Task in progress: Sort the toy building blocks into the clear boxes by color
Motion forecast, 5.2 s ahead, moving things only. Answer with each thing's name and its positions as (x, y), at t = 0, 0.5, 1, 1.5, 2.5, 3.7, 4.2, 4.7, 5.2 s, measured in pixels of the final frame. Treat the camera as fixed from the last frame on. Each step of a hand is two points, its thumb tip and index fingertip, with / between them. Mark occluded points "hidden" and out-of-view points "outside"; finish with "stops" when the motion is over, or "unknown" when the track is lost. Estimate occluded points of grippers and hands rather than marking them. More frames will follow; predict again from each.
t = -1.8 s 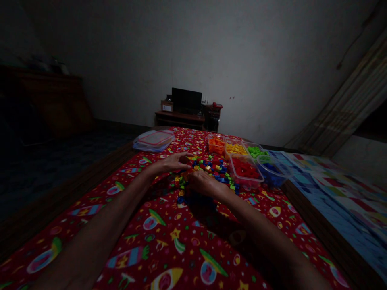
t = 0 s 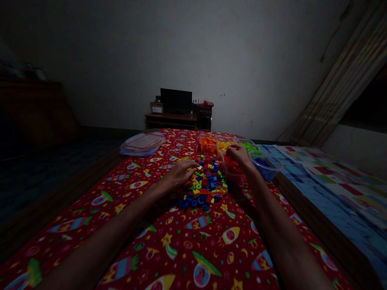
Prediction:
pile of mixed-color toy blocks: (202, 184) (195, 176) (197, 169) (194, 176) (195, 181) (188, 180) stops
handful of green blocks: hidden hidden hidden hidden hidden (187, 161) (179, 152) stops
left hand: (197, 169)/(200, 169) (221, 209)/(227, 200) (207, 188)/(212, 186) (183, 203)/(188, 182) (193, 167)/(196, 164) (189, 166)/(189, 163) (183, 154)/(185, 153) stops
right hand: (228, 149)/(226, 150) (227, 146)/(227, 148) (218, 155)/(218, 159) (210, 171)/(207, 170) (213, 177)/(210, 177) (203, 169)/(201, 169) (192, 155)/(189, 155) (191, 159)/(191, 162) (186, 164)/(189, 162)

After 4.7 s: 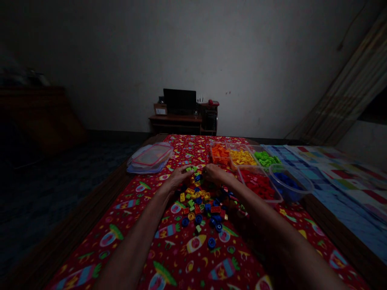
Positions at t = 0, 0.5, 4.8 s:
handful of green blocks: (190, 170) (191, 170) (263, 155)
left hand: (196, 171)/(195, 168) (197, 172)/(196, 169) (207, 181)/(215, 174)
right hand: (206, 176)/(205, 178) (200, 182)/(203, 178) (267, 153)/(259, 153)

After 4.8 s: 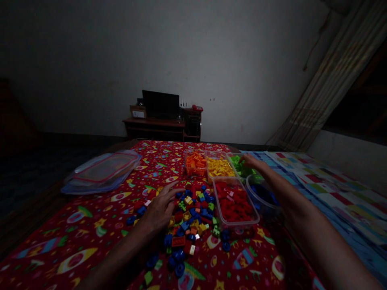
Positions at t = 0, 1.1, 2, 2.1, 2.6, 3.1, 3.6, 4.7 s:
handful of yellow blocks: hidden (159, 223) (159, 224) (157, 226) (159, 224) (158, 223) (158, 222) (157, 215)
left hand: (173, 203)/(185, 192) (150, 201)/(157, 191) (143, 234)/(156, 218) (146, 233)/(157, 218) (153, 221)/(159, 217) (159, 225)/(163, 220) (156, 224)/(160, 224) (153, 206)/(161, 198)
right hand: (246, 164)/(239, 164) (194, 218)/(185, 220) (176, 231)/(166, 226) (174, 234)/(166, 233) (184, 217)/(182, 216) (170, 225)/(166, 218) (168, 227)/(163, 226) (159, 204)/(159, 209)

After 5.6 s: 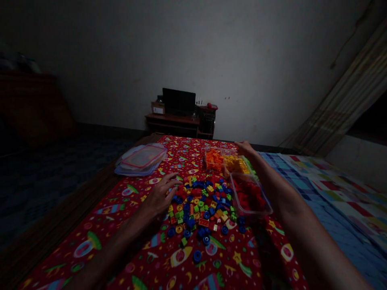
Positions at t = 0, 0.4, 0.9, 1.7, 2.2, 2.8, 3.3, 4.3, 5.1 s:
handful of yellow blocks: hidden hidden hidden (170, 212) (189, 196) (192, 193) (234, 158) hidden hidden
left hand: (175, 187)/(181, 185) (172, 191)/(177, 190) (172, 209)/(175, 206) (167, 213)/(171, 214) (186, 197)/(187, 191) (190, 196)/(190, 187) (173, 189)/(179, 188) (181, 183)/(182, 184) (177, 182)/(180, 179)

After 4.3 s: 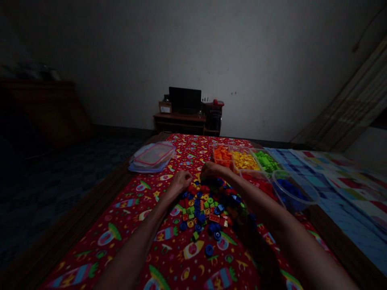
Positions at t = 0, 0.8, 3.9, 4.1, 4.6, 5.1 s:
left hand: (190, 179)/(192, 180) (186, 178)/(189, 175) (189, 176)/(190, 174) (194, 179)/(195, 174) (199, 180)/(201, 176) (207, 187)/(209, 184)
right hand: (203, 175)/(202, 176) (198, 176)/(197, 175) (220, 160)/(218, 162) (212, 176)/(214, 177) (220, 182)/(218, 180) (223, 181)/(219, 175)

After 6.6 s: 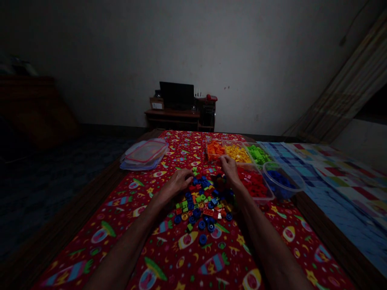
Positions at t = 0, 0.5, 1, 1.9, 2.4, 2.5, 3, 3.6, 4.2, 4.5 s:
handful of red blocks: (195, 188) (195, 188) (197, 182) (203, 179) (207, 181) (208, 181) (250, 165) (250, 174) hidden hidden
left hand: (192, 178)/(195, 178) (189, 178)/(193, 178) (193, 187)/(195, 187) (200, 180)/(201, 177) (205, 187)/(206, 161) (205, 186)/(204, 158) (200, 178)/(203, 156) (199, 177)/(203, 159) (197, 176)/(204, 165) (186, 170)/(192, 161)

